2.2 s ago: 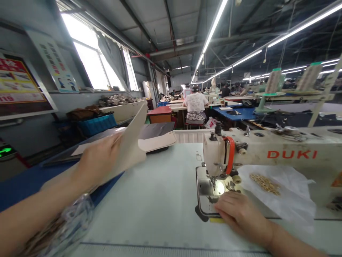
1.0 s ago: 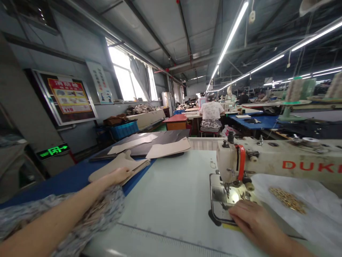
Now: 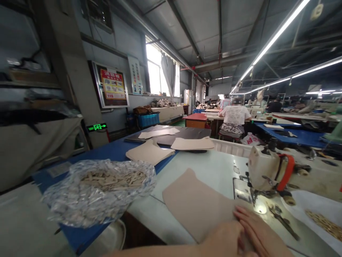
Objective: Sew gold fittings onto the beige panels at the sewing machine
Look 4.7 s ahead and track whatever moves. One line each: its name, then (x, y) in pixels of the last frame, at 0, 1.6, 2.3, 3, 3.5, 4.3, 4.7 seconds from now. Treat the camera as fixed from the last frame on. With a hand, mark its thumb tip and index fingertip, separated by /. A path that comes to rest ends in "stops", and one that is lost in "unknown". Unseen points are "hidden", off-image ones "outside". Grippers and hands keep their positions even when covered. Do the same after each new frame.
beige panel: (200, 207) (209, 209) (209, 209) (207, 196) (212, 193) (198, 202) (198, 202)
small beige fabric tab: hidden (125, 170) (250, 213) (238, 198) (236, 188) stops
left hand: outside/(246, 241) (129, 174)/(129, 168) (250, 216)/(245, 208) (242, 197)/(238, 196) (239, 190)/(235, 191) stops
right hand: (244, 228)/(234, 213) (238, 229)/(228, 210) (256, 219)/(249, 212) (248, 232)/(242, 210) outside/(254, 251) unknown

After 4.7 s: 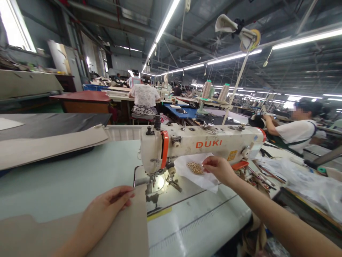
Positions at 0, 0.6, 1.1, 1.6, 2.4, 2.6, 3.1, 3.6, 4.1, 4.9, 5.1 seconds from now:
small beige fabric tab: (133, 191) (140, 203) (139, 201) (137, 201) (134, 211) (137, 210) (135, 207) (135, 210) (139, 202) stops
small gold ring fitting: (203, 166) (153, 204) (143, 200) (141, 198) (137, 206) (136, 207) (136, 206) (135, 208) (139, 203) stops
left hand: (134, 192)/(134, 192) (137, 206)/(138, 209) (138, 203)/(139, 206) (141, 203)/(136, 200) (139, 210)/(136, 209) (133, 216)/(134, 212) (132, 211)/(131, 210) (134, 212)/(133, 209) (137, 206)/(135, 206) (140, 204)/(137, 206) (140, 203)/(139, 205)
right hand: (203, 166)/(202, 167) (153, 204)/(157, 201) (142, 201)/(146, 198) (142, 199)/(144, 198) (137, 207)/(140, 207) (135, 219)/(137, 211) (144, 207)/(144, 213) (139, 211)/(142, 212) (146, 203)/(143, 209) stops

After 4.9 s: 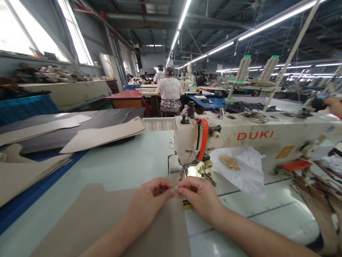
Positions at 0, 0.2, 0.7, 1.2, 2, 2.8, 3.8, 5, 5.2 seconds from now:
beige panel: (118, 225) (118, 225) (118, 225) (118, 225) (118, 225) (118, 225) (112, 236) (111, 234) (111, 231)
left hand: (176, 190)/(174, 191) (176, 189)/(175, 190) (176, 191)/(175, 197) (169, 199)/(174, 179) (178, 193)/(181, 200) (175, 193)/(179, 199) (177, 194)/(180, 199) (182, 190)/(182, 199) (182, 190)/(182, 198)
right hand: (179, 191)/(178, 193) (179, 191)/(178, 194) (182, 192)/(179, 197) (186, 193)/(185, 195) (179, 194)/(183, 195) (182, 192)/(184, 196) (189, 222)/(190, 216) (186, 225)/(183, 224) (185, 224)/(183, 224)

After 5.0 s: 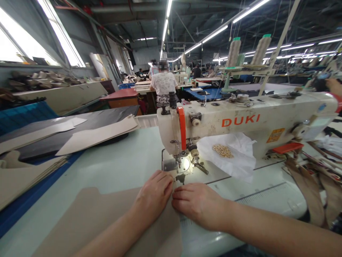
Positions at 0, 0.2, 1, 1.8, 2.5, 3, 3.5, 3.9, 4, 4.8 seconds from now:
beige panel: (110, 225) (110, 223) (111, 222) (116, 224) (131, 197) (129, 200) (128, 205) (127, 202) (127, 202) (130, 196)
left hand: (173, 181)/(173, 189) (173, 180)/(174, 188) (173, 181)/(174, 188) (174, 179)/(177, 182) (178, 164)/(181, 167) (179, 165)/(181, 167) (176, 170)/(181, 169) (177, 172)/(181, 173) (177, 172)/(181, 173) (177, 168)/(180, 169)
right hand: (176, 212)/(174, 212) (176, 211)/(175, 211) (176, 207)/(176, 206) (178, 193)/(178, 192) (183, 178)/(181, 176) (183, 178)/(181, 177) (183, 180)/(182, 178) (181, 184)/(180, 184) (182, 185)/(180, 184) (181, 179)/(180, 179)

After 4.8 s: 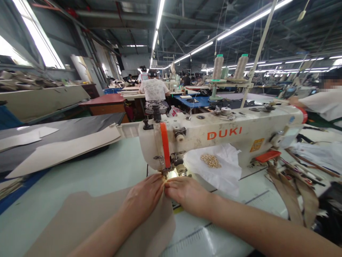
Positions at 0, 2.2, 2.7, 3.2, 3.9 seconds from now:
beige panel: (104, 227) (72, 149) (76, 147) stops
beige panel: (5, 187) (5, 187) outside outside outside
left hand: (164, 185)/(167, 185) (98, 151)/(91, 146) (4, 178)/outside unknown
right hand: (168, 198)/(167, 198) (173, 199)/(164, 208) (173, 201)/(165, 208) (174, 202)/(166, 209) (158, 220)/(149, 211)

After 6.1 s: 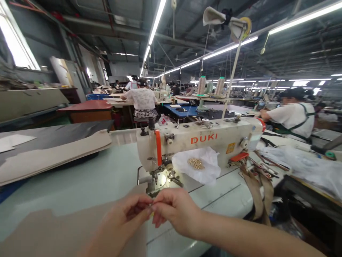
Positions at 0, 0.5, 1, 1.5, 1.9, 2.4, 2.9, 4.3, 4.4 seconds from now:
small beige fabric tab: (152, 206) (142, 199) (142, 197) (143, 196) (140, 201) (141, 201) (141, 201) (134, 208) (135, 210)
small gold ring fitting: hidden hidden hidden (183, 169) (150, 199) (144, 202) (145, 198) (137, 204) (137, 205)
left hand: (155, 209)/(157, 212) (141, 202)/(138, 209) (142, 199)/(140, 207) (142, 199)/(145, 202) (136, 205)/(140, 208) (136, 204)/(142, 207) (139, 203)/(140, 206) (140, 205)/(137, 205) (139, 208)/(136, 208)
right hand: (148, 207)/(152, 212) (196, 162)/(195, 166) (191, 164)/(188, 168) (183, 169)/(182, 168) (153, 196)/(157, 192) (143, 204)/(145, 199) (145, 198)/(146, 199) (134, 206)/(143, 202) (135, 207)/(142, 204)

